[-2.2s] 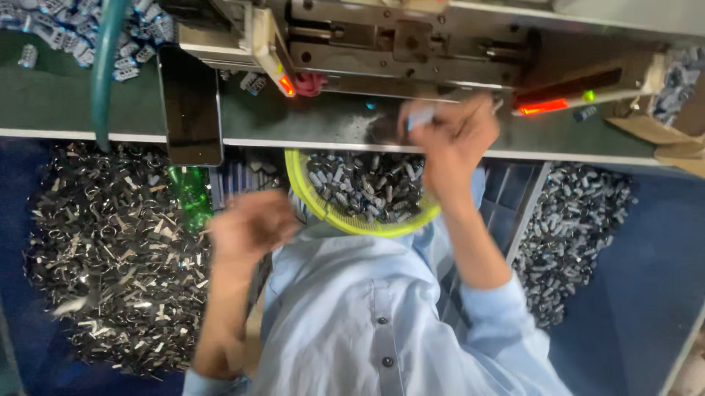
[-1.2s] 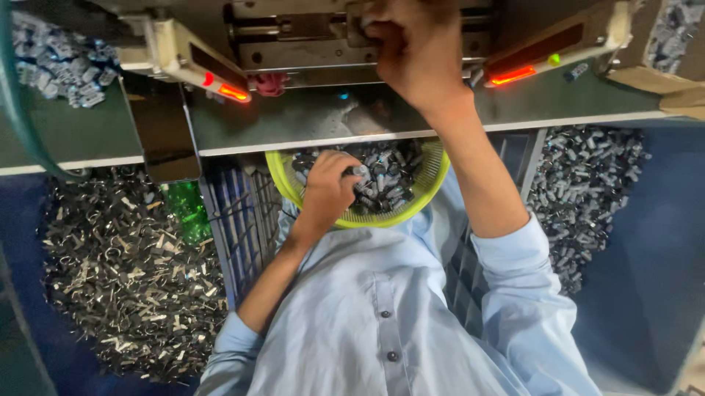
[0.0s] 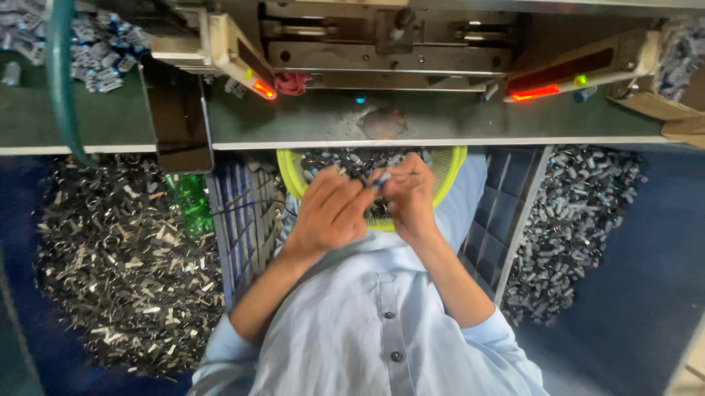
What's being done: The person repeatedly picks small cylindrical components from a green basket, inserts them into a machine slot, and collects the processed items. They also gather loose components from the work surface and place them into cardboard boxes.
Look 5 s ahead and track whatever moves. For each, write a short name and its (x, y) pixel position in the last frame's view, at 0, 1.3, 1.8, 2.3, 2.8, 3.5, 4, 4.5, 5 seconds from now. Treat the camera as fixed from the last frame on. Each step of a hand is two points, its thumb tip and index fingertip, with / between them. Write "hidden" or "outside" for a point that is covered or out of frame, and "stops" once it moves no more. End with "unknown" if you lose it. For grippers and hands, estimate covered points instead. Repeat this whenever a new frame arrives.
small grey-blue cylindrical component: hidden (356, 179) (378, 181) (388, 164) (396, 23) hidden hidden hidden hidden
small grey-blue cylindrical component: hidden hidden hidden hidden hidden hidden (379, 180) (371, 179) (384, 32)
left hand: (357, 199)/(369, 190) (329, 192)/(345, 197) (364, 191)/(360, 182) (257, 259)/(265, 237) (346, 193)/(340, 193) (346, 196)/(357, 183) (353, 197)/(354, 183) (353, 185)/(350, 183) (338, 194)/(339, 170)
right hand: (381, 186)/(394, 175) (359, 187)/(352, 169) (382, 183)/(397, 174) (382, 174)/(398, 151) (412, 23)/(407, 24) (395, 175)/(396, 172) (377, 185)/(372, 171) (375, 182)/(381, 166) (405, 45)/(395, 30)

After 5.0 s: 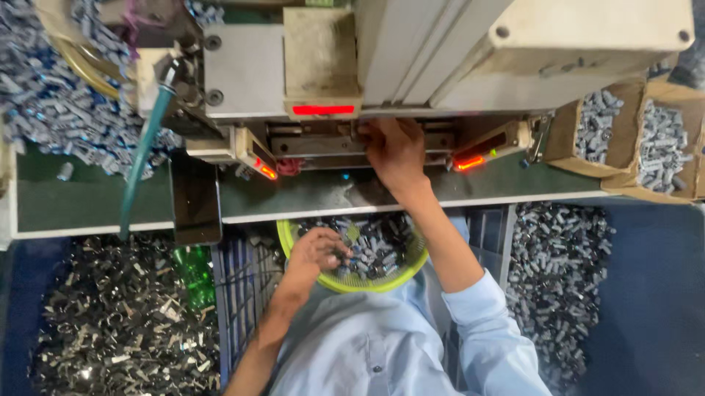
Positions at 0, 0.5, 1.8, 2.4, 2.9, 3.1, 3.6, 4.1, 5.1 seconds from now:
small grey-blue cylindrical component: hidden hidden (353, 245) (366, 129) hidden hidden hidden hidden hidden
small grey-blue cylindrical component: hidden hidden hidden hidden hidden hidden (373, 232) (386, 220) hidden
left hand: (336, 262)/(336, 240) (335, 260)/(347, 250) (344, 255)/(341, 249) (323, 246)/(324, 253) (318, 234)/(316, 241) (335, 231)/(332, 232) (354, 237)/(349, 225) (334, 240)/(337, 234) (332, 251)/(327, 241)
right hand: (380, 138)/(371, 128) (380, 126)/(376, 121) (362, 241)/(364, 237) (378, 122)/(372, 112) (353, 266)/(361, 241) (344, 251)/(359, 227) (371, 236)/(374, 223) (385, 224)/(398, 219) (350, 241)/(345, 226)

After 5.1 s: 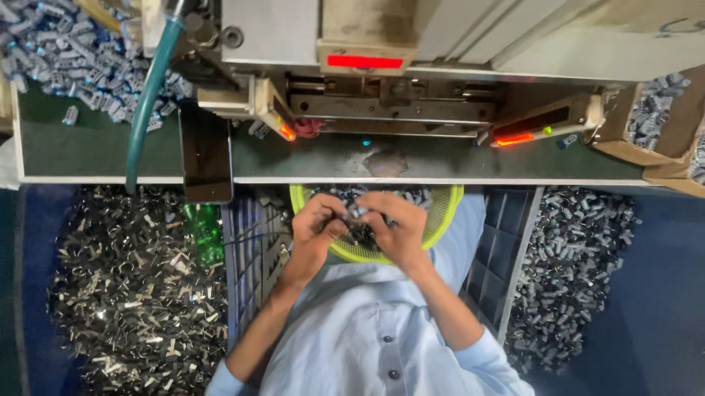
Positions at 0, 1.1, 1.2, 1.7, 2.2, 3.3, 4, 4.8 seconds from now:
small grey-blue cylindrical component: (361, 210) (400, 88) (404, 90) hidden hidden hidden hidden hidden
small grey-blue cylindrical component: hidden hidden hidden (353, 212) (358, 220) (403, 93) hidden hidden
left hand: (346, 222)/(341, 211) (311, 218)/(333, 232) (310, 220)/(324, 231) (320, 220)/(322, 222) (358, 233)/(350, 206) (308, 230)/(327, 238) (321, 228)/(321, 224) (343, 216)/(349, 206)
right hand: (366, 213)/(362, 197) (418, 89)/(415, 79) (414, 87)/(410, 79) (349, 221)/(350, 201) (367, 223)/(367, 215) (418, 90)/(407, 83) (374, 210)/(374, 203) (371, 207)/(385, 201)

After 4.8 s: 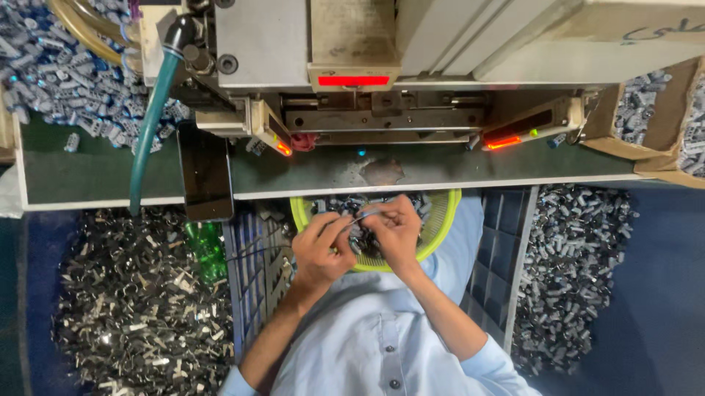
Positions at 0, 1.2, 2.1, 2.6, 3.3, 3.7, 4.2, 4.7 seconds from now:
small grey-blue cylindrical component: hidden (358, 232) (366, 221) (414, 164) hidden hidden hidden hidden
left hand: (341, 226)/(347, 217) (337, 243)/(333, 248) (356, 230)/(355, 224) (341, 222)/(346, 225) (326, 232)/(322, 217) (330, 241)/(325, 215) (337, 237)/(331, 220) (336, 226)/(333, 213)
right hand: (368, 216)/(383, 210) (354, 241)/(352, 225) (372, 225)/(379, 213) (412, 166)/(436, 161) (373, 118)/(392, 104) (376, 122)/(392, 111) (364, 229)/(370, 214) (359, 237)/(357, 224)

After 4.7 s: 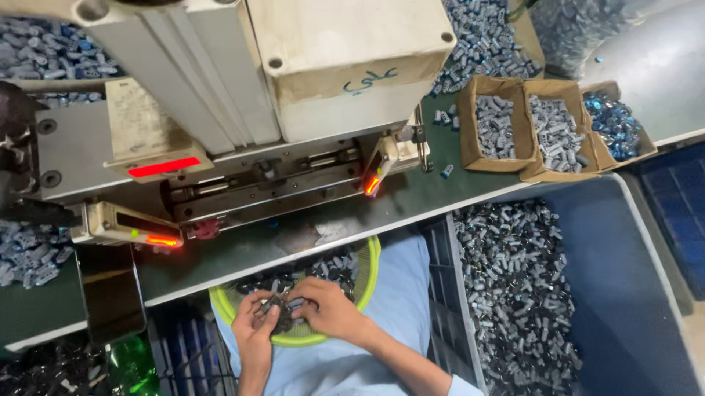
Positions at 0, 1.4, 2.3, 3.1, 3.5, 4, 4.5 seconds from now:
small grey-blue cylindrical component: hidden (295, 283) (327, 280) (466, 178) hidden hidden hidden
bunch of black and silver metal clips: hidden (268, 312) (278, 320) (257, 324) (264, 317) (284, 312) (283, 327)
left hand: (277, 307)/(271, 294) (283, 300)/(278, 295) (300, 318)/(287, 300) (282, 319)/(272, 301) (286, 310)/(276, 303) (302, 304)/(295, 293) (294, 317)/(289, 307)
right hand: (299, 312)/(293, 298) (305, 269)/(309, 269) (326, 285)/(324, 278) (473, 171)/(486, 177) (328, 290)/(338, 269) (314, 295)/(307, 287) (312, 300)/(318, 290)

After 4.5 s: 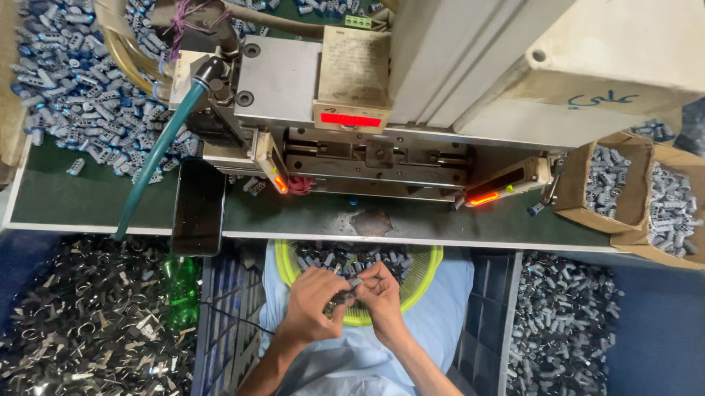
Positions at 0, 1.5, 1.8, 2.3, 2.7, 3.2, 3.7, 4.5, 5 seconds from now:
small grey-blue cylindrical component: hidden (370, 268) (394, 253) (386, 139) (382, 149) (387, 155) (387, 155) hidden hidden
small grey-blue cylindrical component: hidden hidden hidden hidden hidden hidden (343, 273) (357, 272) (379, 153)
bunch of black and silver metal clips: (334, 304) (334, 278) (288, 298) (307, 279) (317, 267) hidden hidden hidden hidden
left hand: (345, 299)/(346, 288) (353, 279)/(348, 269) (313, 300)/(319, 285) (324, 275)/(324, 284) (315, 261)/(325, 251) (121, 342)/(108, 340) (331, 290)/(326, 276) (333, 305)/(340, 289) (327, 294)/(330, 288)
right hand: (356, 287)/(363, 280) (368, 275)/(377, 263) (390, 256)/(402, 249) (394, 147)/(391, 144) (393, 163)/(384, 157) (357, 271)/(357, 262) (345, 277)/(345, 267) (359, 279)/(370, 266) (395, 155)/(382, 144)

